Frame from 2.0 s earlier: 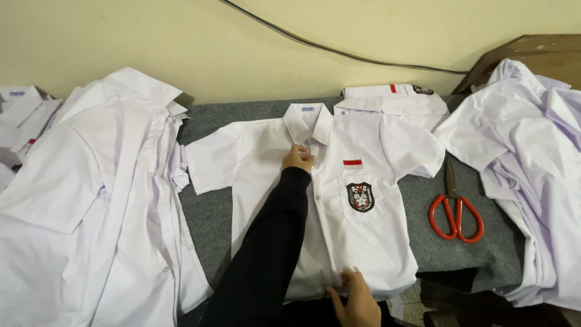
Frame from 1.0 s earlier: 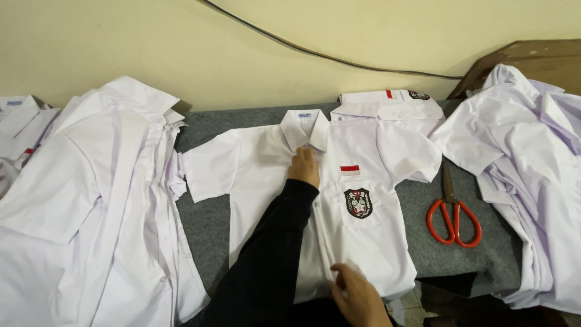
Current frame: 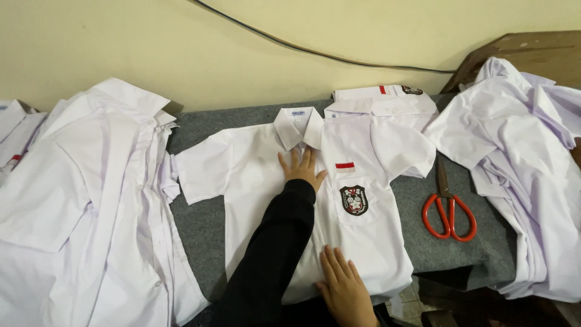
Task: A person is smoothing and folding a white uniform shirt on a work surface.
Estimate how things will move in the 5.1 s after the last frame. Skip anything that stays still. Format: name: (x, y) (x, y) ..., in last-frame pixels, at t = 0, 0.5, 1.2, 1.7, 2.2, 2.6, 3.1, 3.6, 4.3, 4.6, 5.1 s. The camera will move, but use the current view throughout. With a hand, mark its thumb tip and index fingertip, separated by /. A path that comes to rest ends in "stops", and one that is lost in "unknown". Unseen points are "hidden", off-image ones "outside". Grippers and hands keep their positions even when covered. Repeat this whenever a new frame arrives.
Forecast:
white short-sleeved uniform shirt with badge: (314, 203) (314, 203) (314, 203) (314, 203) (314, 203) (310, 208) (308, 209) (312, 188) (308, 187) (308, 187) (307, 192)
left hand: (326, 169)/(312, 147) (346, 228)/(334, 200) (294, 202)/(282, 181) (259, 220)/(237, 201) (241, 248)/(228, 237) (214, 199)/(217, 199) (207, 168)/(217, 171) (172, 116)/(191, 122) (221, 157)/(211, 160) (237, 217)/(223, 213) (226, 261)/(219, 265)
right hand: (318, 282)/(321, 252) (327, 224)/(329, 200) (328, 190)/(340, 169) (350, 207)/(370, 186) (377, 246)/(386, 244) (401, 176)/(399, 179) (410, 153)/(399, 155) (432, 118)/(420, 112) (397, 148)/(394, 151) (383, 196)/(390, 194) (400, 237)/(407, 247)

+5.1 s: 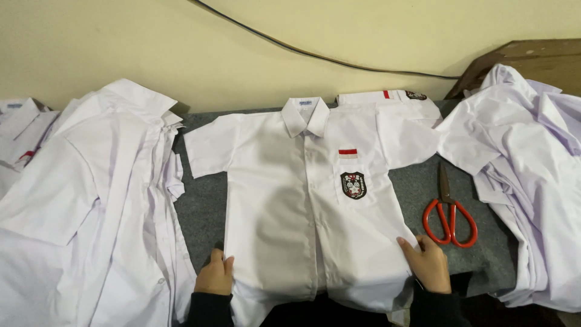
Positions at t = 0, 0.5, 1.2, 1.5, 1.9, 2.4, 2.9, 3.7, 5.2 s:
left hand: (229, 258)/(222, 263) (235, 290)/(227, 302) (237, 303)/(237, 297) (232, 317)/(213, 312) (338, 224)/(334, 204) (345, 267)/(336, 228) (346, 267)/(337, 228) (315, 211)/(313, 192) (261, 238)/(240, 218)
right hand: (401, 240)/(408, 250) (413, 270)/(416, 280) (414, 279)/(423, 295) (413, 281)/(432, 288) (348, 201)/(352, 184) (337, 179)/(349, 159) (362, 187)/(384, 172) (323, 244)/(324, 221) (315, 233)/(320, 209)

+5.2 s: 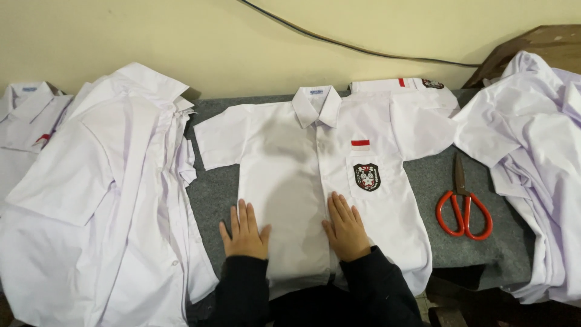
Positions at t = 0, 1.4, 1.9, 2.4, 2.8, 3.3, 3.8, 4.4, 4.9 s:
left hand: (270, 225)/(249, 204) (328, 217)/(326, 213) (327, 217)/(326, 213) (332, 212)/(326, 211) (326, 211)/(323, 211) (324, 211)/(321, 212) (326, 210)/(322, 211) (328, 215)/(328, 210) (330, 219)/(329, 210)
right hand: (324, 221)/(328, 198) (333, 218)/(333, 215) (331, 217)/(332, 214) (331, 218)/(336, 211) (328, 218)/(338, 214) (327, 217)/(338, 215) (328, 218)/(332, 216) stops

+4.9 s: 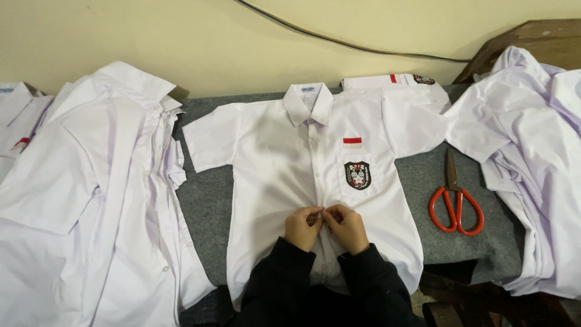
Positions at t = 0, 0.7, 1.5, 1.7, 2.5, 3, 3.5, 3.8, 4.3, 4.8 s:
left hand: (323, 217)/(323, 208) (321, 218)/(313, 208) (321, 217)/(318, 209) (321, 216)/(313, 205) (323, 214)/(317, 214) (320, 213)/(318, 213) (321, 212)/(318, 213) (319, 211)/(317, 213) (317, 214)/(314, 215) (325, 245)/(322, 253)
right hand: (322, 213)/(325, 214) (325, 207)/(325, 211) (320, 206)/(325, 208) (318, 206)/(322, 209) (325, 211)/(327, 214) (326, 210)/(328, 213) (326, 211)/(327, 213) (324, 212)/(327, 213) (322, 214)/(325, 212) (329, 250)/(337, 249)

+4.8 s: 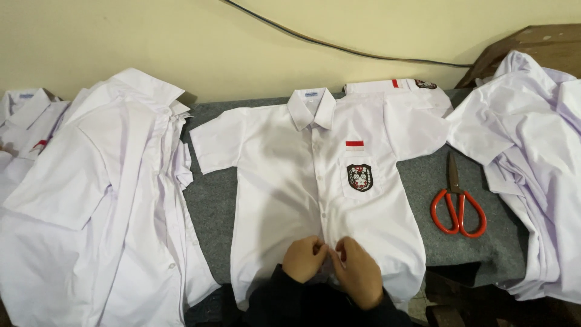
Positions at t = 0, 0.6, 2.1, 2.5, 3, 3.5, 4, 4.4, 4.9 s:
left hand: (326, 246)/(323, 254) (327, 266)/(325, 258) (316, 217)/(319, 202) (314, 197)/(313, 188) (328, 209)/(328, 191) (304, 207)/(294, 184) (242, 224)/(236, 235) (238, 227)/(232, 242) (312, 214)/(317, 198)
right hand: (330, 251)/(339, 251) (333, 264)/(335, 262) (335, 279)/(332, 253) (326, 287)/(331, 254) (330, 223)/(331, 202) (346, 220)/(352, 197) (391, 224)/(405, 206) (393, 224)/(407, 206) (308, 262)/(319, 230)

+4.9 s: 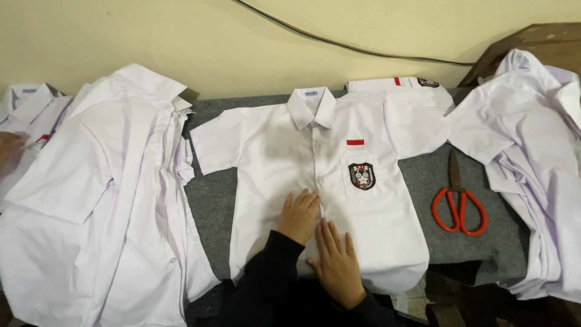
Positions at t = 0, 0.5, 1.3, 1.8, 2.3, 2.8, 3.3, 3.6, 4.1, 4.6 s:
left hand: (312, 211)/(317, 195) (306, 181)/(308, 176) (330, 157)/(321, 135) (327, 143)/(321, 129) (344, 137)/(332, 122) (339, 135)/(334, 122) (325, 207)/(316, 179) (267, 216)/(252, 194) (236, 246)/(230, 253) (236, 244)/(237, 249)
right hand: (307, 258)/(319, 227) (312, 270)/(319, 238) (314, 221)/(322, 193) (314, 227)/(322, 197) (312, 225)/(322, 195) (326, 209)/(325, 200) (344, 199)/(353, 178) (378, 202)/(398, 184) (406, 247)/(418, 233) (424, 249)/(422, 251)

